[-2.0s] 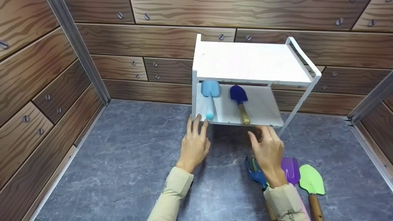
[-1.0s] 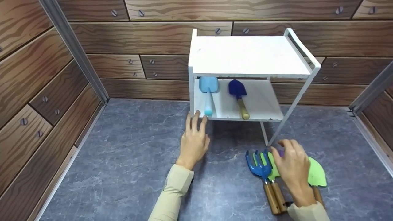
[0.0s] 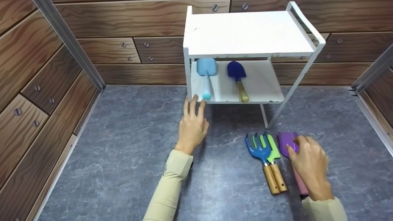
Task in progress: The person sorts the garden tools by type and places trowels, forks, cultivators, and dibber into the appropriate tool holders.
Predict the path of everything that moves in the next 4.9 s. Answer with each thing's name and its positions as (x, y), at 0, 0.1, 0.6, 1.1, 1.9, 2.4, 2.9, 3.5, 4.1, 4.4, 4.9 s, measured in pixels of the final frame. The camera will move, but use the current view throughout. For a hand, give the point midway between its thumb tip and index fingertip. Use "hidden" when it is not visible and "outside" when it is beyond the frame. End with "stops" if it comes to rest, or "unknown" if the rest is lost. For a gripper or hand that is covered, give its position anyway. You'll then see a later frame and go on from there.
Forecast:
purple scoop with pink handle: (287, 153) (287, 153) (287, 153) (293, 158) (293, 158) (293, 157) (293, 155) (293, 151) (292, 147) (291, 145) (288, 144)
right hand: (294, 146) (295, 148) (297, 158) (299, 164) (300, 167) (301, 163) (302, 165) (301, 161) (300, 158) (299, 156) (297, 156)

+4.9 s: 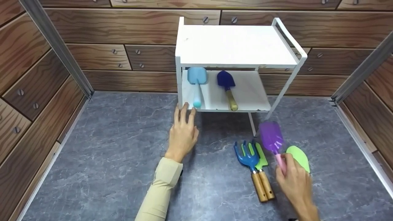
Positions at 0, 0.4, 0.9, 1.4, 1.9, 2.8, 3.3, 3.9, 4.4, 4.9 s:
purple scoop with pink handle: (275, 151) (273, 149) (270, 142) (269, 138) (268, 133) (264, 117) (260, 107) (254, 93) (251, 89) (251, 89)
right hand: (283, 163) (282, 161) (279, 154) (277, 150) (277, 145) (280, 131) (273, 122) (263, 111) (259, 106) (258, 104)

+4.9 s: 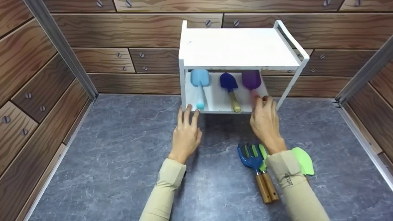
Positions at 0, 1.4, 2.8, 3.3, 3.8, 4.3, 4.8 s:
blue three-pronged cultivator with wooden handle: (257, 172) (257, 172) (257, 172) (257, 172) (258, 168) (257, 166) (260, 162)
right hand: (261, 105) (272, 135) (267, 174) (264, 182) (267, 180) (266, 178) (271, 172)

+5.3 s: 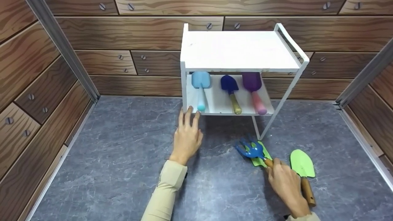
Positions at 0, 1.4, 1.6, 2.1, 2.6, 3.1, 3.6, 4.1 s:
blue three-pronged cultivator with wooden handle: (265, 159) (259, 149) (259, 147) (257, 140) (253, 131) (247, 121) (245, 112) (241, 107)
right hand: (274, 169) (268, 156) (268, 154) (265, 147) (260, 140) (255, 131) (252, 123) (250, 119)

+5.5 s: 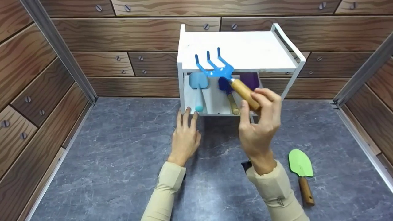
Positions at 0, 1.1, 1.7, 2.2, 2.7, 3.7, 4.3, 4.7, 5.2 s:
blue three-pronged cultivator with wooden handle: (232, 80) (210, 56) (207, 48) stops
right hand: (252, 99) (224, 83) (216, 77) (222, 82) (235, 95) (250, 117) (260, 127) (264, 134) (269, 141)

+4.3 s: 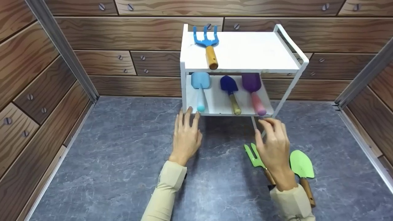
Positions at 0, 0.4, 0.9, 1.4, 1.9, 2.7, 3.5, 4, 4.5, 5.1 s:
green garden fork with wooden handle: (263, 167) (263, 167) (263, 167) (263, 167) (263, 167) (266, 168) (269, 166) (271, 164) (272, 160) (273, 157)
right hand: (261, 127) (266, 135) (271, 141) (272, 151) (275, 161) (271, 174) (275, 172) (277, 169) (276, 164) (277, 161)

